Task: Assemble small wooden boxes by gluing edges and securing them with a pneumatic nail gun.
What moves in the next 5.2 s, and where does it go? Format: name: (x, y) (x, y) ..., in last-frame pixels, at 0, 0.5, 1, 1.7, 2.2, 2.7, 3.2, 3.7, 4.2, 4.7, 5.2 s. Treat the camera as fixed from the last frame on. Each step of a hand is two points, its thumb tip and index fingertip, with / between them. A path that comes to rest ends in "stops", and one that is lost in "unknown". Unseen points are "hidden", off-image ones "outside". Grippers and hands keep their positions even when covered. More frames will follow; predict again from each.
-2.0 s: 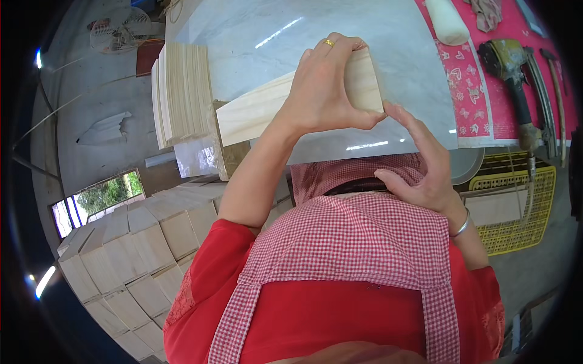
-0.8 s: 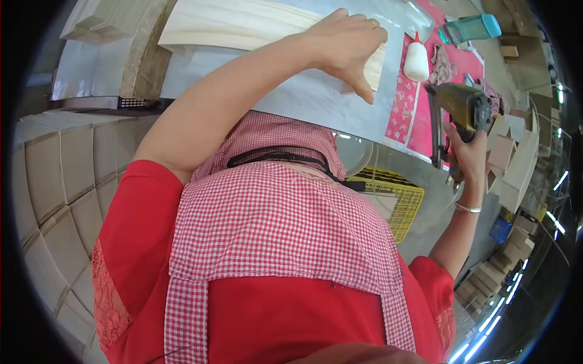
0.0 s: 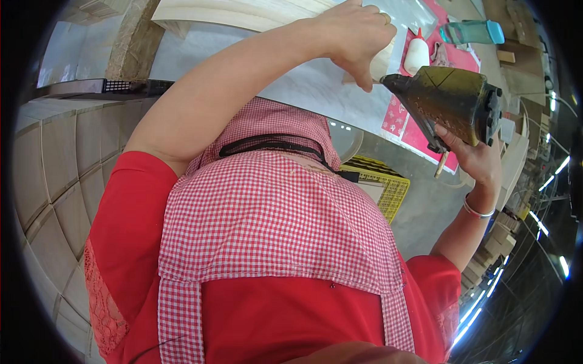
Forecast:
wooden box frame with two end pieces: (273, 12) (274, 11) (275, 12) (284, 30) (281, 55) (292, 48) (302, 37) (302, 46) (303, 45) (299, 39) (304, 47)
pneumatic nail gun: (451, 105) (461, 85) (458, 63) (469, 107) (434, 107) (437, 124) stops
white glue bottle with red nozzle: (417, 55) (417, 55) (417, 55) (417, 55) (417, 55) (432, 56) (360, 9) (263, 7) outside outside outside
right hand: (437, 131)/(445, 103) (444, 113)/(453, 90) (444, 87)/(453, 68) (454, 124)/(463, 115) (431, 111)/(446, 102) (425, 53)/(442, 52) (386, 29)/(392, 11) (269, 26)/outside (269, 6)/outside outside outside

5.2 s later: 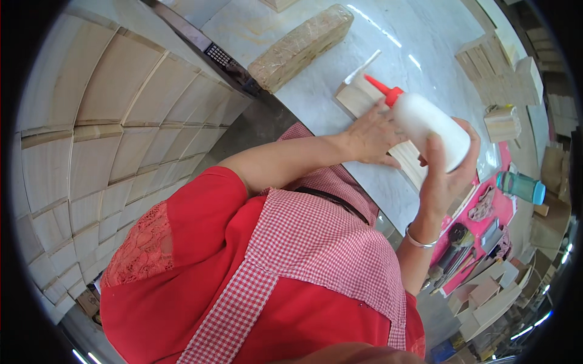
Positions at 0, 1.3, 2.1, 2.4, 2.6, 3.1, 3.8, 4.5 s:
wooden box frame with two end pieces: (399, 146) hidden (392, 132) stops
white glue bottle with red nozzle: (429, 127) (472, 232) (474, 202) (466, 193) stops
long pale wooden plank: hidden hidden hidden outside outside outside (470, 109) (485, 153)
right hand: (433, 131)/(455, 121) (473, 235)/(487, 236) (467, 201)/(473, 214) (468, 193)/(471, 203) (467, 203)/(471, 209) (466, 211)/(471, 214) (508, 188)/(506, 172) (475, 195)/(474, 186)

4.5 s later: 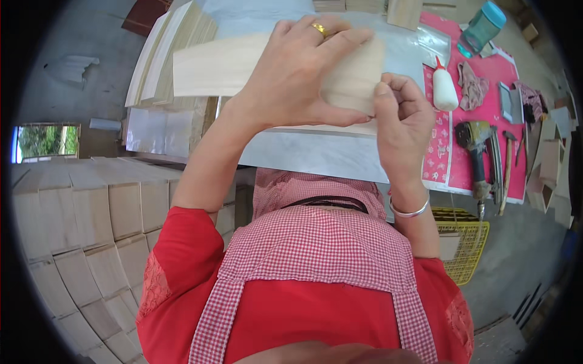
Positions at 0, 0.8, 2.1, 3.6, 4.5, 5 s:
wooden box frame with two end pieces: (310, 128) (351, 112) (324, 134) (301, 127) stops
long pale wooden plank: (269, 68) (268, 103) hidden (301, 97) stops
left hand: (352, 105)/(373, 35) (334, 132)/(340, 71) unknown
right hand: (378, 85)/(375, 80) (379, 137)/(388, 91) (358, 135)/(368, 89) (350, 159)/(374, 120) (348, 138)/(377, 87) (353, 183)/(374, 134)

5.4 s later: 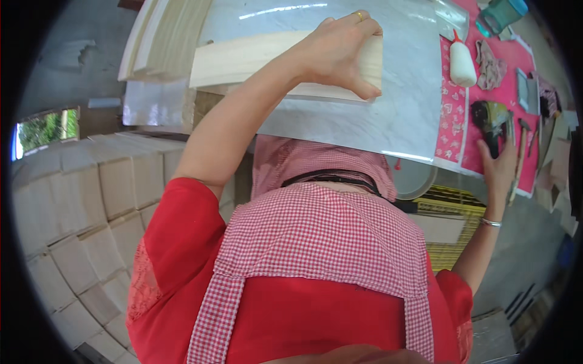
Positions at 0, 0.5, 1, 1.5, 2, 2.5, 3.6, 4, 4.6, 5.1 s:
wooden box frame with two end pieces: (305, 90) (317, 90) (303, 88) (289, 87) (276, 85) (276, 87) (326, 94) (359, 113) (333, 113) (342, 112)
pneumatic nail gun: (490, 126) (516, 114) (471, 91) (461, 81) (460, 47) (446, 23) (526, 115) (530, 108) (494, 55) (418, 15)
long pale wooden plank: (278, 56) (278, 51) (279, 52) (280, 53) (281, 54) (285, 57) (314, 58) (364, 75) (340, 76) (352, 81)
right hand: (485, 142)/(508, 131) (503, 137)/(511, 130) (464, 127)/(470, 94) (457, 119)/(458, 84) (459, 89)/(459, 55) (448, 50)/(448, 29) (515, 134)/(522, 120) (517, 136)/(525, 125) (493, 117)/(497, 84) (443, 73)/(428, 35)

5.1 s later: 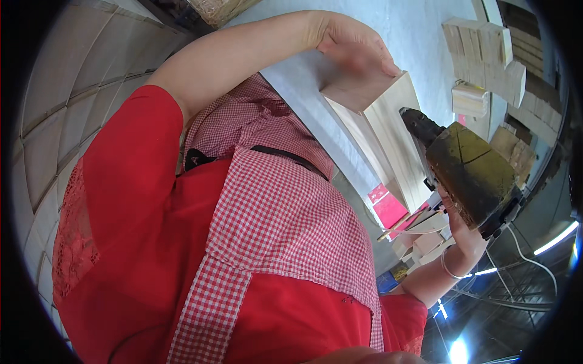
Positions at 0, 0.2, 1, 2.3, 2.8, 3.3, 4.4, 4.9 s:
wooden box frame with two end pieces: (366, 141) (367, 140) (367, 144) (367, 148) (371, 154) (372, 157) (357, 120) (348, 102)
pneumatic nail gun: (469, 173) (468, 167) (468, 157) (481, 121) (465, 162) (456, 161) (434, 206) (408, 189)
long pale wooden plank: (399, 136) (400, 137) (399, 137) (402, 142) (401, 139) (400, 144) (412, 94) (399, 81)
left hand: (395, 74)/(382, 78) (396, 75)/(383, 78) (348, 124)/(405, 72) (350, 120)/(403, 72) (360, 94)/(385, 63) (359, 87)/(382, 63) (354, 40)/(335, 32) (357, 29)/(333, 18)
right hand: (444, 198)/(459, 180) (445, 193)/(459, 176) (443, 186)/(453, 166) (455, 142)/(465, 124) (432, 186)/(454, 160) (423, 190)/(442, 160) (419, 211)/(431, 209) (397, 193)/(412, 195)

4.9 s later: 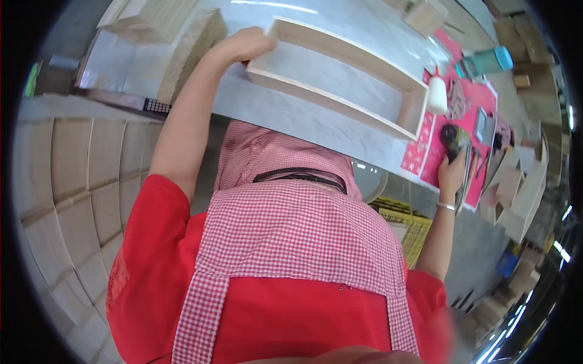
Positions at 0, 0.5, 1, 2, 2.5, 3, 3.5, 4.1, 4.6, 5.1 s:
wooden box frame with two end pieces: (330, 102) (332, 102) (326, 100) (324, 90) stops
white glue bottle with red nozzle: (437, 95) (437, 95) (441, 95) (446, 96) (389, 64) (310, 61) (310, 45) (321, 16) (370, 35) (426, 75)
long pale wooden plank: (353, 53) (357, 53) (349, 42) (338, 39) stops
left hand: (273, 44)/(260, 51) (231, 52)/(254, 60) (235, 10)/(263, 30) (216, 56)/(224, 73) (219, 74)/(228, 90) (223, 80)/(228, 102) stops
right hand: (448, 158)/(464, 149) (427, 143)/(418, 132) (461, 110)/(436, 94) (436, 91)/(452, 96) (394, 69)/(407, 60) (309, 65)/(334, 45) (307, 43)/(331, 29) (315, 12)/(344, 7) (366, 29)/(390, 30) (428, 69)/(444, 71)

